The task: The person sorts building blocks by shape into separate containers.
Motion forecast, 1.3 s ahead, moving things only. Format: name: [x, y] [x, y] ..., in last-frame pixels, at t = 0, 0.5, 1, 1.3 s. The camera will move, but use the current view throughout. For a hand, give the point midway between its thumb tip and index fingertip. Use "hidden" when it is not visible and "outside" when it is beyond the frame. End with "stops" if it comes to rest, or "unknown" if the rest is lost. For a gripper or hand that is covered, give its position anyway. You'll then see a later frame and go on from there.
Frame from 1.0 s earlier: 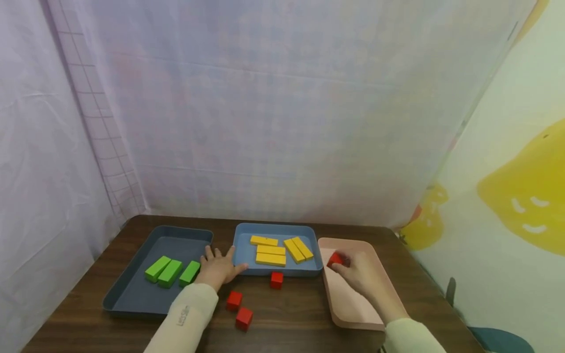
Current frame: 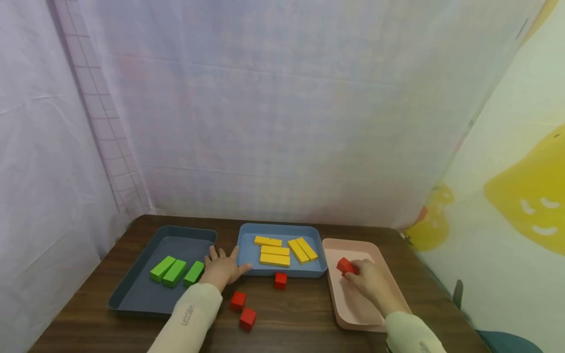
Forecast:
right hand: [353, 268] [356, 265] [335, 255] [305, 259]

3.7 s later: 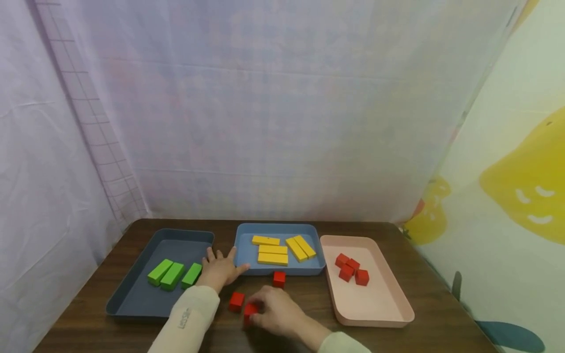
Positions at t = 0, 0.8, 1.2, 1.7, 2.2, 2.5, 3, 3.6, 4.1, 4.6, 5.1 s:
red cube block: [251, 312] [310, 264] [359, 254] [355, 271] [358, 279] stops
right hand: [258, 307] [316, 259] [362, 250] [358, 269] [361, 279] [363, 278] [336, 265] [291, 274] [278, 278] [276, 278] [270, 280]

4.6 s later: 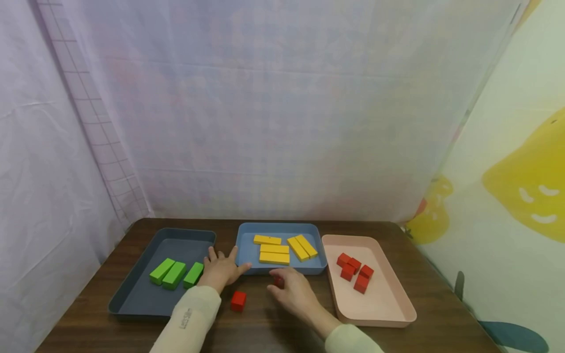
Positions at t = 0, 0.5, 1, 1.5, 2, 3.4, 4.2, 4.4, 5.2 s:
red cube block: [238, 300] [238, 300] [238, 300] [237, 299] [259, 290] [346, 284] stops
right hand: [278, 277] [271, 280] [253, 289] [247, 297] [266, 284] [350, 270] [310, 268] [302, 268] [289, 273]

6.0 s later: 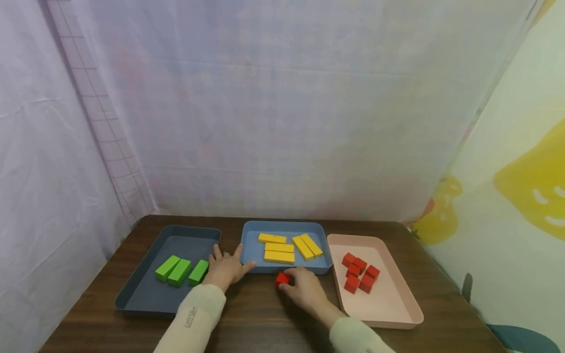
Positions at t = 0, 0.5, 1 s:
red cube block: [282, 280] [312, 265] [353, 275]
right hand: [290, 277] [318, 261] [358, 274]

